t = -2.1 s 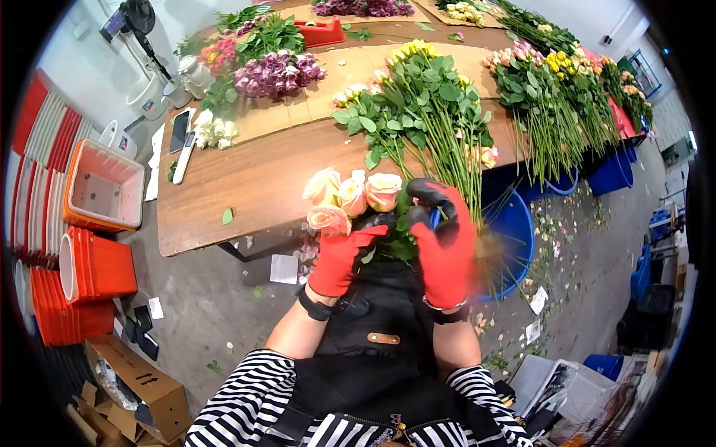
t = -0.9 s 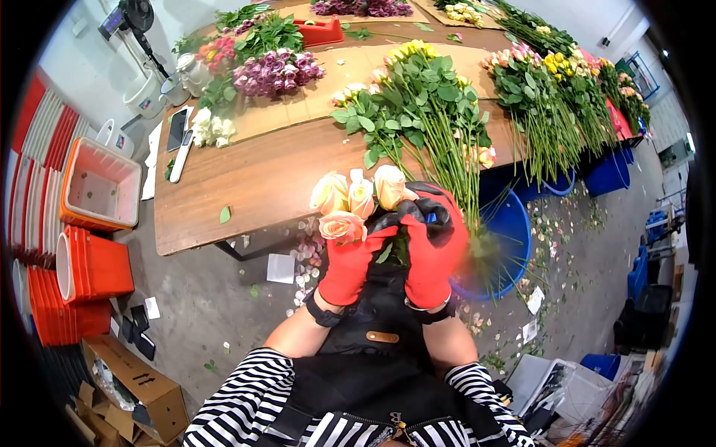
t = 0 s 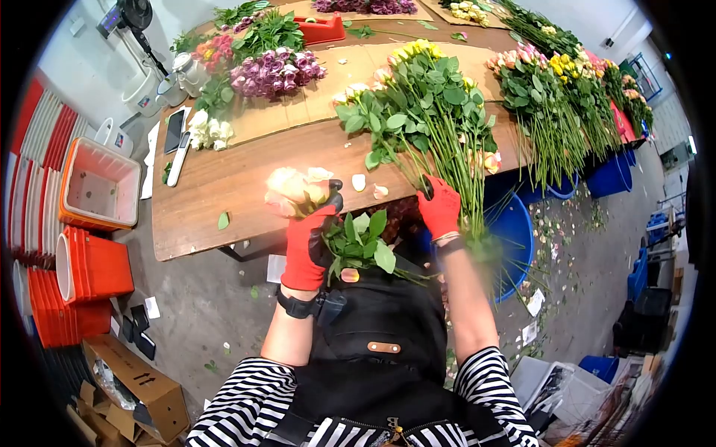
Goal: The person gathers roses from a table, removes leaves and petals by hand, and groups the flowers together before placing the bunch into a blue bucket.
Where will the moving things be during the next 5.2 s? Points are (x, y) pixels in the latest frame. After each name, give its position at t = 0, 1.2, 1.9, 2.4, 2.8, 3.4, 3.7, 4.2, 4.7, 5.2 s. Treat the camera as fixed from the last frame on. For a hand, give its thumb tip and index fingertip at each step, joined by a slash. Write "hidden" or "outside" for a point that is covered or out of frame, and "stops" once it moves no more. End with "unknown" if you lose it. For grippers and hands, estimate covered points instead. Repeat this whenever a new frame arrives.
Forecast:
bunch of peach roses: (333, 221) (338, 205) (376, 242) (375, 239) (376, 242) (377, 242) (376, 241) (375, 240) (374, 246) (375, 240)
peach rose with leafy stem: (378, 132) (358, 198) (406, 226) (397, 221) (405, 225) (403, 229) (399, 229) (396, 224) (399, 232) (402, 225)
left hand: (337, 223)/(340, 205) (341, 219)/(337, 186) (378, 257)/(387, 244) (379, 257)/(390, 242) (389, 272)/(395, 253) (378, 264)/(385, 234) (373, 264)/(376, 232) (375, 258)/(382, 236) (382, 257)/(387, 231) (379, 259)/(380, 229)
right hand: (420, 192)/(428, 175) (420, 276)/(422, 261) (417, 250)/(442, 223) (438, 243)/(457, 220) (424, 249)/(444, 228) (423, 246)/(436, 206) (428, 241)/(431, 219) (431, 242)/(442, 209) (430, 242)/(430, 225) (417, 248)/(436, 219)

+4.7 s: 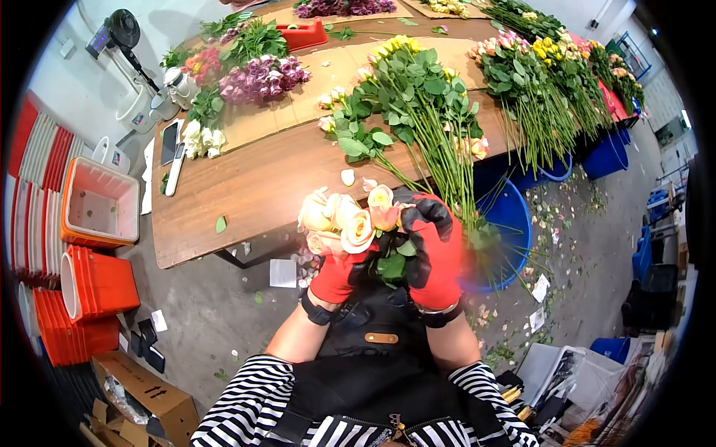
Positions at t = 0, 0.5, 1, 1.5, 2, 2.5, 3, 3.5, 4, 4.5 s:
bunch of peach roses: (358, 229) (357, 223) (352, 219) (350, 234) (358, 233) (313, 206) (385, 150) (529, 77) (508, 79) (508, 79)
peach rose with leafy stem: (385, 217) (386, 209) (362, 204) (370, 225) (377, 225) (319, 200) (398, 143) hidden hidden hidden
peach rose with leafy stem: hidden hidden hidden (358, 143) (358, 143) (358, 143) (358, 143) (358, 143) (358, 143) (374, 123)
left hand: (371, 243)/(373, 217) (365, 244)/(367, 216) (354, 245)/(356, 218) (356, 240)/(356, 221) (368, 250)/(366, 237) (281, 196)/(287, 163) (321, 148)/(347, 138) (323, 175)/(346, 168) (343, 199)/(347, 182) (320, 197)/(327, 185)
right hand: (409, 219)/(408, 204) (396, 226)/(412, 196) (445, 201)/(444, 189) (383, 237)/(382, 207) (406, 213)/(399, 200) (381, 283)/(387, 231) (466, 252)/(468, 226) (566, 109)/(579, 97) (403, 174)/(408, 156) (411, 173)/(414, 161)

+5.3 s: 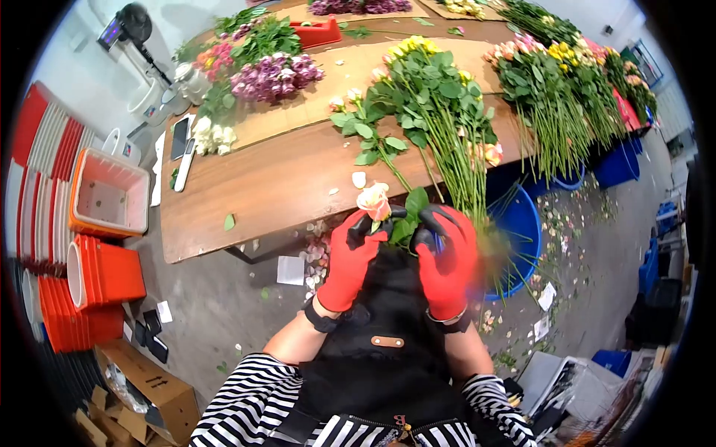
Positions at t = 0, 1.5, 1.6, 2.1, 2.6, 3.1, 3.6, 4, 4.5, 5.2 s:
peach rose with leafy stem: (392, 221) (399, 235) (398, 232) (400, 246) (330, 223) (330, 223) (304, 204) (316, 215) (338, 231) (364, 251)
peach rose with leafy stem: (375, 136) (375, 136) (375, 136) (375, 136) (375, 136) (382, 141) (346, 182) (363, 199) (370, 213) (399, 234)
left hand: (377, 238)/(376, 214) (393, 245)/(382, 229) (394, 245)/(382, 230) (388, 239)/(382, 218) (316, 211)/(319, 191) (304, 200)/(312, 184) (304, 189)/(298, 158) (336, 213)/(334, 196) (355, 237)/(356, 219) (388, 262)/(389, 231)
right hand: (414, 245)/(432, 214) (418, 243)/(433, 215) (405, 245)/(424, 218) (450, 226)/(445, 215) (406, 208)/(422, 183) (417, 191)/(420, 179) (420, 259)/(419, 242) (423, 267)/(422, 252) (420, 261)/(434, 230) (442, 231)/(445, 207)

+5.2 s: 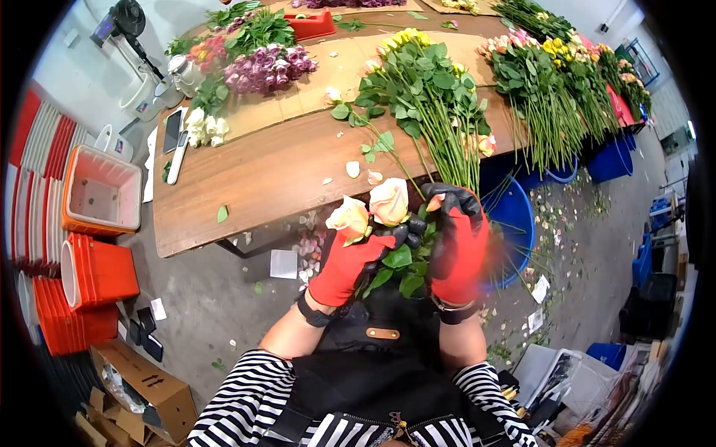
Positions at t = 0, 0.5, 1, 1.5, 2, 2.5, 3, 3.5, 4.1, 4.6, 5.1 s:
peach rose with leafy stem: (360, 237) (364, 247) (362, 238) (349, 229) (356, 244) (349, 239) (341, 227) (327, 226) (314, 217) (315, 216) (352, 242)
peach rose with leafy stem: (395, 221) (407, 237) (403, 222) (386, 215) (384, 216) (385, 216) (371, 205) (337, 211) (310, 200) (329, 209) (393, 241)
peach rose with leafy stem: (373, 132) (373, 132) (373, 132) (373, 132) (373, 132) (373, 132) (373, 132) (373, 132) (337, 168) (352, 189) (411, 212)
left hand: (384, 247)/(385, 216) (392, 262)/(388, 223) (390, 243)/(387, 210) (373, 241)/(367, 204) (394, 234)/(380, 212) (380, 235)/(368, 209) (357, 224)/(347, 200) (303, 189)/(314, 174) (282, 171)/(295, 157) (348, 221)/(344, 194) (393, 250)/(387, 212)
right hand: (439, 215)/(441, 191) (437, 210)/(423, 199) (412, 226)/(427, 195) (430, 209)/(435, 184) (400, 223)/(420, 199) (416, 217)/(436, 184) (422, 198)/(435, 173) (410, 197)/(421, 172) (423, 231)/(428, 216) (424, 239)/(438, 214) (425, 226)/(444, 194)

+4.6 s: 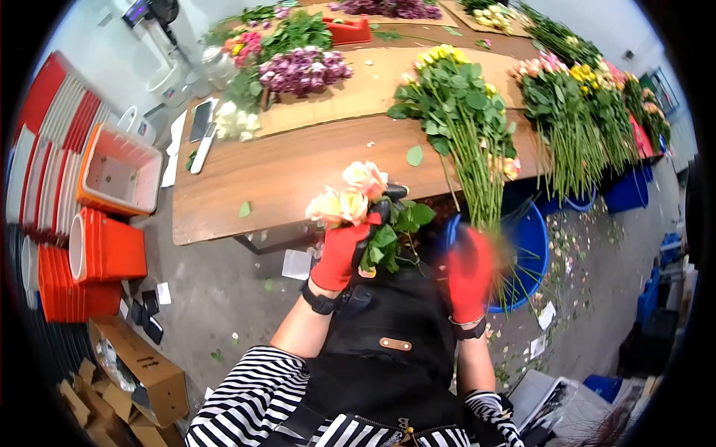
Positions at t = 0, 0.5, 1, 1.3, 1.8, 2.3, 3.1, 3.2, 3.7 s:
peach rose with leafy stem: (345, 223) (381, 253) (375, 239) (379, 249) (383, 248) (375, 239) (368, 242) (369, 246) (378, 252)
peach rose with leafy stem: (367, 221) (411, 255) (400, 237) (409, 249) (414, 249) (403, 239) (395, 240) (399, 243) (409, 249)
peach rose with leafy stem: (383, 201) (452, 233) (437, 224) (446, 227) (446, 228) (439, 227) (424, 223) (424, 223) (436, 226)
left hand: (376, 232)/(375, 206) (419, 265)/(417, 228) (410, 260)/(414, 244) (420, 257)/(415, 229) (424, 256)/(415, 220) (416, 264)/(423, 249) (408, 260)/(406, 237) (406, 255)/(399, 226) (422, 254)/(412, 228)
right hand: (447, 256)/(463, 233) (454, 246)/(475, 217) (478, 231)/(480, 212) (444, 242)/(465, 218) (467, 236)/(484, 216) (473, 233)/(471, 221) (469, 231)/(476, 213) (465, 234)/(482, 211) (439, 242)/(460, 224)

